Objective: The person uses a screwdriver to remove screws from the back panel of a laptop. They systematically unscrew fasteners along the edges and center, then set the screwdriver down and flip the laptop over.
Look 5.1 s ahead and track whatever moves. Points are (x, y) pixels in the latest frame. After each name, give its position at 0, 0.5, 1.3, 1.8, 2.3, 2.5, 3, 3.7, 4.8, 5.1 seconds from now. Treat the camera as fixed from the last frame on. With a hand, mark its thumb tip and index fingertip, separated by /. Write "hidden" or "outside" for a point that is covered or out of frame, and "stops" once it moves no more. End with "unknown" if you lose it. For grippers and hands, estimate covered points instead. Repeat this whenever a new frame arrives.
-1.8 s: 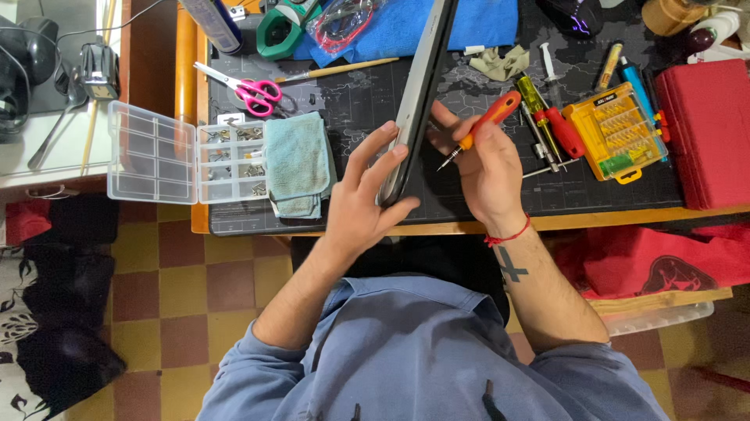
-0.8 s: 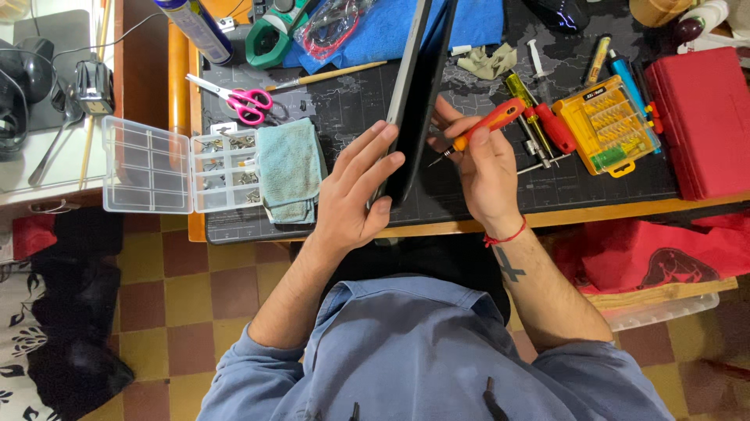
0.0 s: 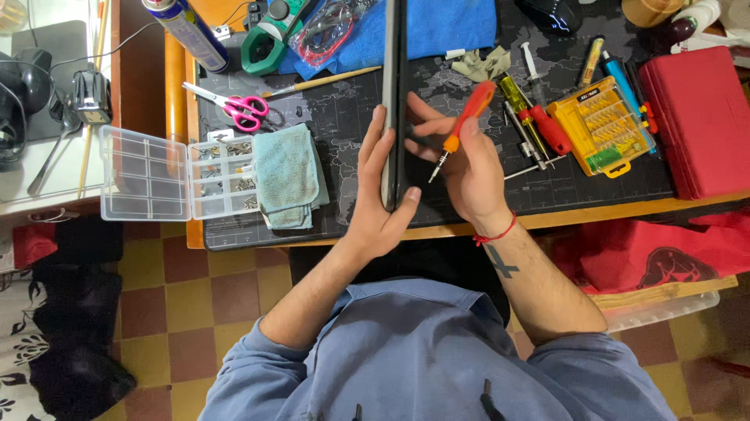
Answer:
gray laptop: (394, 99) (395, 100) (391, 104) (378, 119) (385, 120) (386, 119) (389, 114) (388, 115) (384, 128) (385, 128)
red and orange precision screwdriver: (464, 124) (468, 123) (498, 164) (512, 140) (522, 135) (521, 137) (521, 138) (526, 134) (527, 133) (521, 143)
left hand: (417, 185)/(393, 128) (383, 159)/(427, 137) (428, 151)/(441, 117) (452, 136)/(450, 90) (462, 131)/(449, 111) (460, 128)/(454, 114) (456, 125)/(456, 111) (448, 118)/(446, 97) (442, 136)/(443, 122) (448, 137)/(446, 122)
right hand: (473, 115)/(415, 130) (480, 112)/(420, 128) (477, 154)/(467, 144) (464, 136)/(487, 108) (474, 131)/(497, 105) (475, 135)/(498, 110) (478, 130)/(498, 105) (509, 118)/(499, 103) (506, 119)/(490, 114) (470, 163)/(488, 120)

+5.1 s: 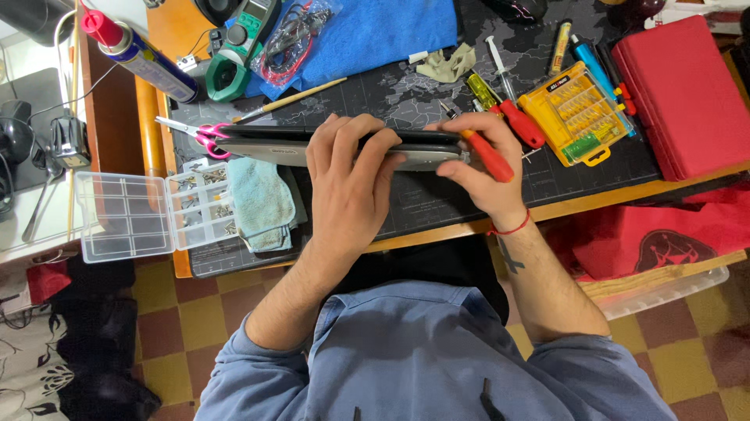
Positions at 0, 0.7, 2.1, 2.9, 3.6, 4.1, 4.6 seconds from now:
gray laptop: (340, 150) (337, 158) (339, 139) (341, 134) (333, 148) (335, 154) (338, 153)
red and orange precision screwdriver: (480, 149) (484, 150) (493, 124) (492, 132) (477, 148) (467, 149) (469, 151)
left hand: (402, 153)/(396, 139) (401, 172)/(391, 158) (396, 156)/(395, 151) (383, 144)/(346, 131) (360, 148)/(336, 138) (365, 154)/(343, 144) (368, 155)/(345, 144)
right hand: (432, 174)/(447, 127) (455, 146)/(444, 138) (465, 97)/(455, 99) (467, 107)/(461, 101) (438, 155)/(425, 112) (419, 147)/(422, 142) (420, 147)/(425, 143)

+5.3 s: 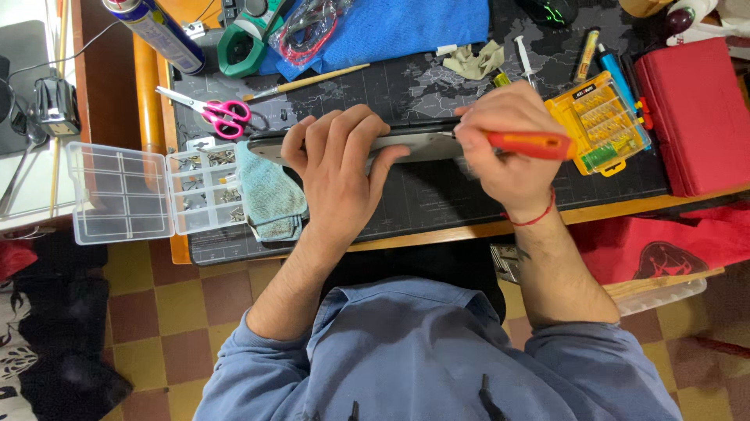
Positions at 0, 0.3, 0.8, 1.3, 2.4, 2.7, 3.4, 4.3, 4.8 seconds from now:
red and orange precision screwdriver: (516, 141) (523, 105) (525, 134) (500, 167) (483, 163) (498, 105) (469, 170) (465, 146) (489, 110)
left hand: (404, 147)/(380, 129) (403, 146)/(379, 130) (384, 126)/(383, 132) (390, 130)/(384, 126) (393, 124)/(382, 119) (389, 129)/(382, 125) (370, 128)/(372, 121) (354, 129)/(359, 138) (324, 130)/(335, 122)
right hand: (459, 124)/(461, 130) (470, 102)/(466, 119) (479, 123)/(472, 126) (447, 163)/(452, 144) (433, 144)/(436, 135) (440, 109)/(447, 120) (419, 166)/(423, 141) (412, 134)/(419, 131) (434, 108)/(432, 114)

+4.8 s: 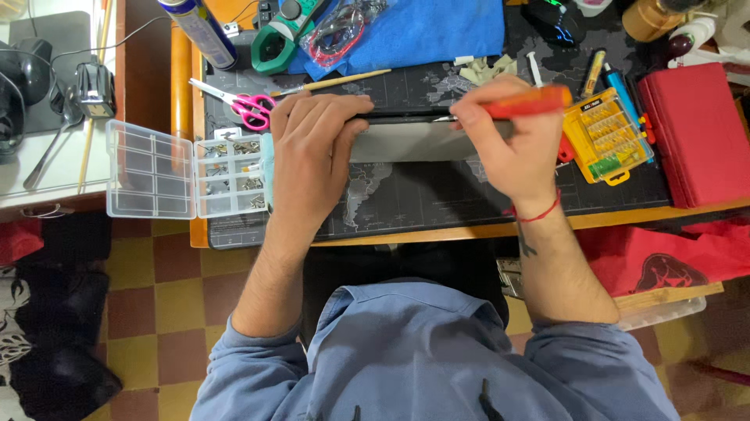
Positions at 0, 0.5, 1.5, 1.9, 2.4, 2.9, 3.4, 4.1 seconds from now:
gray laptop: (404, 134) (397, 141) (389, 141) (391, 139) (393, 139) (396, 137) stops
red and orange precision screwdriver: (511, 106) (440, 184) (450, 105) (446, 164) (415, 182) (407, 192) (421, 156) (433, 182)
left hand: (360, 116)/(369, 110) (364, 130)/(376, 128) (366, 131)/(372, 124) (360, 129)/(359, 110) (357, 133)/(349, 121) (361, 137)/(352, 132) (358, 129)/(353, 120) (360, 126)/(352, 118)
right hand: (461, 103)/(458, 109) (396, 168)/(403, 149) (401, 108)/(406, 117) (397, 155)/(401, 142) (371, 165)/(377, 147) (369, 169)/(373, 153) (373, 138)/(376, 135) (387, 167)/(391, 147)

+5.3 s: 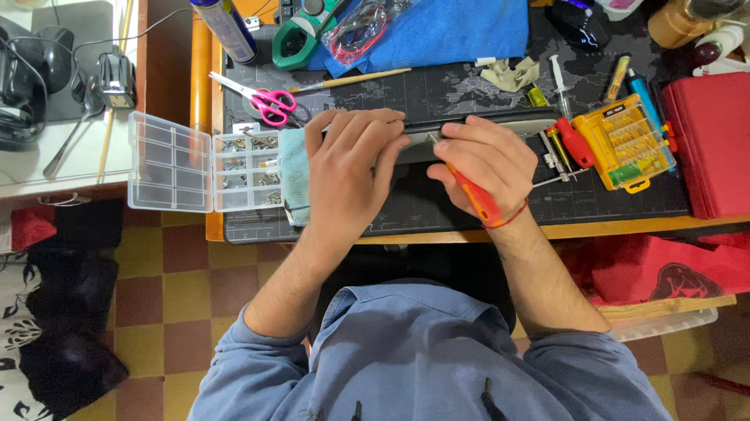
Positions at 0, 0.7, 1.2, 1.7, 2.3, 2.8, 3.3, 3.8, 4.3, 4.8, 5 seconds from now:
gray laptop: (428, 136) (426, 141) (428, 139) (431, 131) (425, 108) (412, 96) (435, 106) (431, 123) (432, 131) stops
red and orange precision screwdriver: (470, 191) (486, 119) (483, 172) (483, 190) (528, 165) (527, 109) (546, 119) (537, 129) (533, 132) (525, 130) (522, 121)
left hand: (411, 133)/(403, 132) (410, 134)/(400, 137) (412, 134)/(401, 134) (407, 120)/(419, 108) (395, 113)/(376, 69) (358, 116)/(310, 78) (379, 114)/(341, 68) (383, 130)/(353, 91) (385, 135)/(356, 98) (383, 138)/(341, 98) (384, 132)/(346, 95)
right hand: (430, 169)/(433, 147) (438, 116)/(441, 132) (430, 158)/(436, 143) (442, 170)/(451, 149) (517, 138)/(517, 124) (506, 100)/(518, 78) (526, 103)/(537, 90) (524, 109)/(520, 98) (523, 114)/(517, 104) (511, 114)/(509, 116) (508, 106)/(508, 113)

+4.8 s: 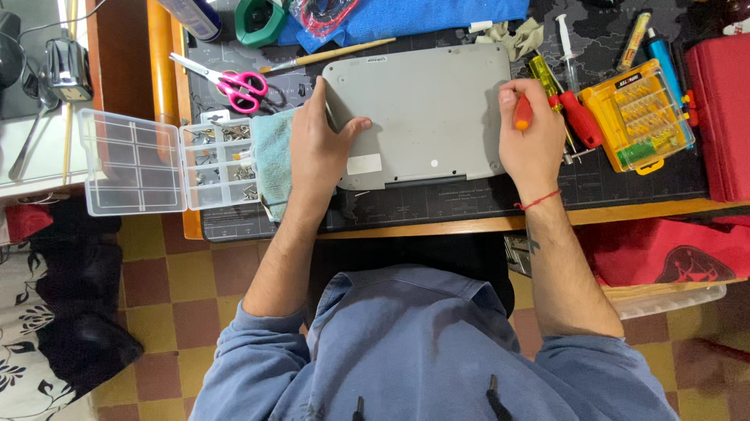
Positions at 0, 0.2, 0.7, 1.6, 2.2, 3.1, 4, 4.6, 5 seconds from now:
red and orange precision screwdriver: (523, 110) (520, 98) (478, 136) (446, 175) (438, 167) (454, 149) (445, 152) (429, 180) (424, 178)
small metal screw: (361, 194) (361, 194) (361, 194) (388, 165) (388, 154) hidden hidden hidden hidden
left hand: (367, 122)/(318, 78) (366, 116)/(322, 75) (374, 149)/(364, 149) (383, 165)/(385, 155) (385, 157)/(385, 149) (368, 153)/(357, 121) (376, 184)/(382, 149) (357, 189)/(359, 152) (361, 189)/(338, 132)
right hand: (507, 91)/(505, 93) (504, 82)/(504, 89) (451, 118)/(448, 101) (417, 187)/(437, 169) (418, 171)/(424, 164) (430, 153)/(441, 138) (426, 153)/(433, 140) (409, 185)/(412, 175) (403, 181)/(406, 174)

